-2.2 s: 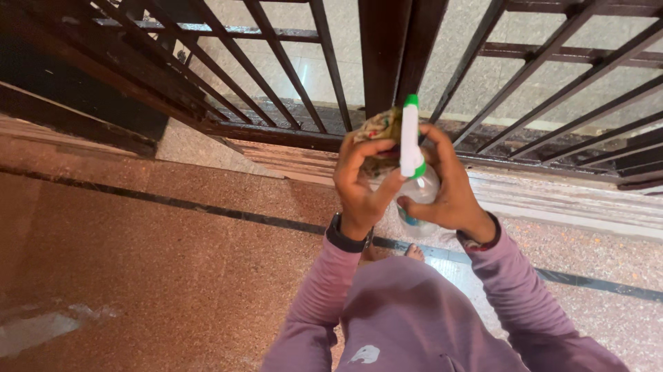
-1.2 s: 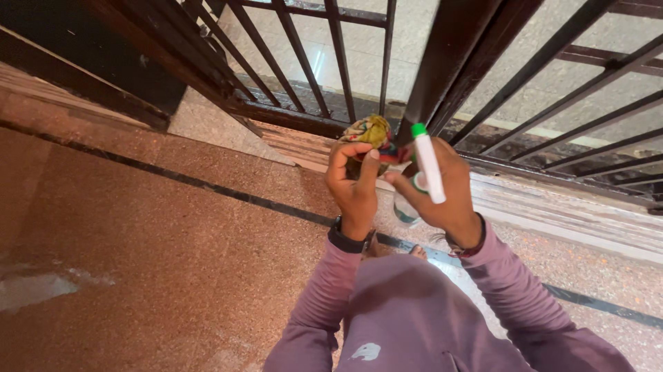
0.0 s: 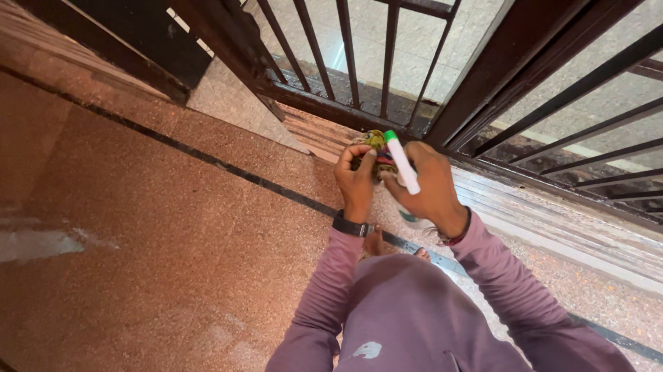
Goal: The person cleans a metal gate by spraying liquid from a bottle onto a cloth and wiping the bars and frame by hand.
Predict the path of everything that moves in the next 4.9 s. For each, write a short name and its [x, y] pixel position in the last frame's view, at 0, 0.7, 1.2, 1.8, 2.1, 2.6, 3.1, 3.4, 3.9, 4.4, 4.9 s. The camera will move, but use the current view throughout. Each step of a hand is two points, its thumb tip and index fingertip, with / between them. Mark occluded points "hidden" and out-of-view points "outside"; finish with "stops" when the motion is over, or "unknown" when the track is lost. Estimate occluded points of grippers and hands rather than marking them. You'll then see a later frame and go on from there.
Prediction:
clear spray bottle with white and green trigger: [408, 191] [453, 199] [470, 186] [458, 162] [515, 154] [582, 190] [572, 186] [560, 186] [548, 182] [515, 174] [508, 175]
multicolored cloth rag: [376, 151] [351, 57] [404, 21] [388, 104] [409, 66] outside [501, 120] [449, 135] [443, 124] [437, 111] [429, 96]
left hand: [371, 151]/[369, 149] [360, 74]/[325, 59] [391, 20]/[377, 0] [387, 102]/[375, 92] [398, 65]/[390, 38] outside [514, 110]/[484, 83] [461, 132]/[429, 102] [470, 114]/[443, 86] [474, 89]/[454, 62] [462, 118]/[437, 85]
right hand: [384, 178]/[401, 163] [429, 188]/[443, 170] [447, 170]/[464, 136] [450, 150]/[466, 105] [513, 134]/[547, 101] [601, 169]/[657, 144] [576, 175]/[631, 147] [564, 174]/[611, 143] [556, 163]/[596, 138] [520, 154]/[552, 125] [514, 154]/[547, 125]

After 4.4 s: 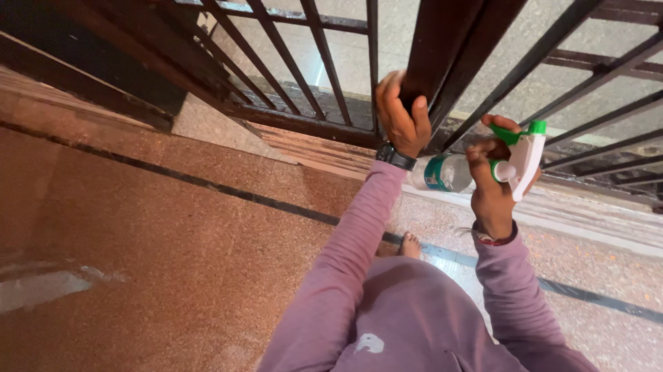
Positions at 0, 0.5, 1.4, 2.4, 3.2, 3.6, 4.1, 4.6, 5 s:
clear spray bottle with white and green trigger: [471, 173] [466, 174] [453, 182] [467, 177] [480, 177] [477, 178] [438, 174] [411, 177] [399, 172]
multicolored cloth rag: [399, 118] [388, 106] [446, 144] [440, 75] [407, 140] [337, 52] [319, 76] [327, 87] [369, 105]
left hand: [422, 97]/[400, 73] [422, 123]/[395, 94] [447, 144]/[442, 117] [471, 78]/[488, 67] [429, 154]/[437, 147] [363, 60]/[356, 41] [348, 76]/[347, 61] [346, 99]/[347, 83] [375, 122]/[383, 109]
right hand: [473, 153]/[497, 122] [467, 154]/[492, 122] [431, 165]/[450, 135] [458, 156]/[481, 124] [481, 160]/[499, 125] [478, 162]/[498, 126] [435, 159]/[445, 123] [403, 163]/[414, 128] [396, 155]/[407, 123]

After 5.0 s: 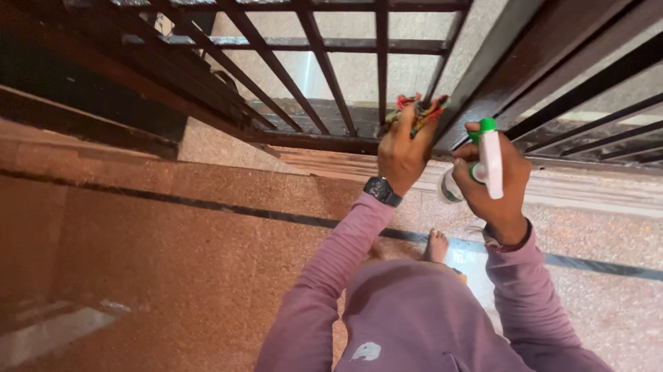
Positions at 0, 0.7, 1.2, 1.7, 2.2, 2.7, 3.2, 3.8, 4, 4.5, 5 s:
clear spray bottle with white and green trigger: [466, 178] [541, 166] outside outside stops
multicolored cloth rag: [416, 112] [431, 124] [434, 122] [437, 121] [456, 38] [458, 44] [433, 85] [446, 72] [428, 104] [449, 74] [451, 73]
left hand: [425, 127]/[433, 113] [441, 137]/[444, 129] [444, 133]/[450, 124] [449, 130]/[454, 121] [472, 59]/[466, 38] [477, 53]/[477, 30] [446, 84]/[435, 68] [462, 66]/[448, 48] [440, 97]/[429, 85] [460, 73]/[449, 46] [453, 75]/[447, 51]
right hand: [460, 160]/[470, 127] [561, 140]/[606, 111] outside outside [497, 38]/[479, 60] [490, 43]/[478, 63] [504, 53]/[488, 68] [525, 64]/[489, 68] [526, 61]/[490, 65] stops

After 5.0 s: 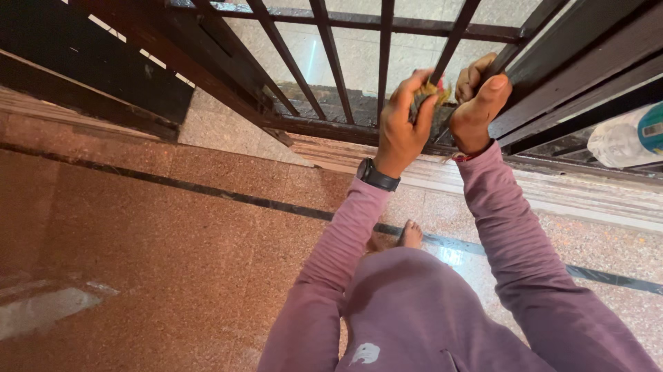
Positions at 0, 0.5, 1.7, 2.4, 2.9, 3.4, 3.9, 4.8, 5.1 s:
multicolored cloth rag: [429, 93] [412, 133] [414, 129] [425, 98] [445, 77] [431, 109] [421, 128] [454, 69] [441, 89]
left hand: [432, 95]/[426, 71] [409, 131]/[410, 113] [423, 125]/[416, 115] [438, 108]/[430, 82] [463, 81]/[445, 57] [435, 109]/[424, 88] [419, 141]/[411, 112] [462, 68]/[448, 33] [449, 92]/[434, 64]

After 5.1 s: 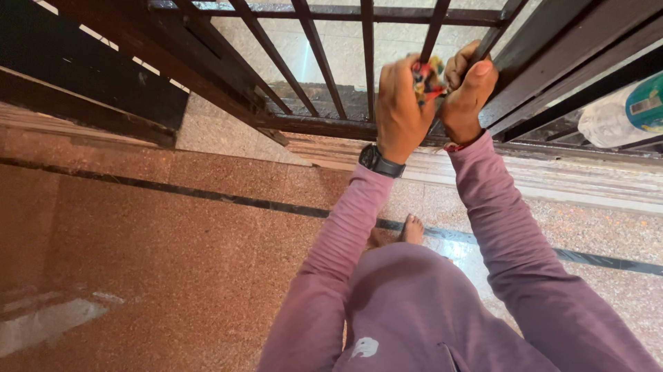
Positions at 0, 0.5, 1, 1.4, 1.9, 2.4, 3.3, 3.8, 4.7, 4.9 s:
multicolored cloth rag: [426, 81] [411, 122] [431, 60] [442, 50] [412, 117] [396, 94] [371, 80] [373, 112] [375, 90] [357, 50]
left hand: [433, 83]/[417, 56] [416, 125]/[406, 109] [444, 60]/[421, 38] [445, 61]/[420, 28] [414, 123]/[406, 104] [406, 93]/[393, 81] [382, 62]/[365, 56] [380, 104]/[368, 95] [386, 85]/[370, 71] [379, 44]/[366, 31]

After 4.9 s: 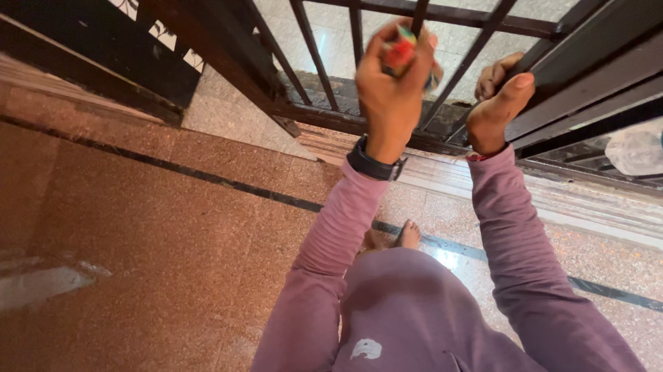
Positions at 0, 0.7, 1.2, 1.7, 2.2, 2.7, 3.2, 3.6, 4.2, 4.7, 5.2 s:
multicolored cloth rag: [404, 52] [401, 97] [393, 119] [403, 79] [419, 57] [406, 100] [400, 118] [404, 96] [423, 55] [402, 111] [408, 93]
left hand: [429, 48]/[416, 34] [411, 88]/[400, 79] [400, 118]/[390, 104] [422, 71]/[410, 65] [430, 60]/[405, 34] [411, 99]/[398, 83] [405, 120]/[393, 105] [413, 82]/[401, 78] [433, 60]/[411, 26] [406, 113]/[394, 95] [415, 86]/[399, 76]

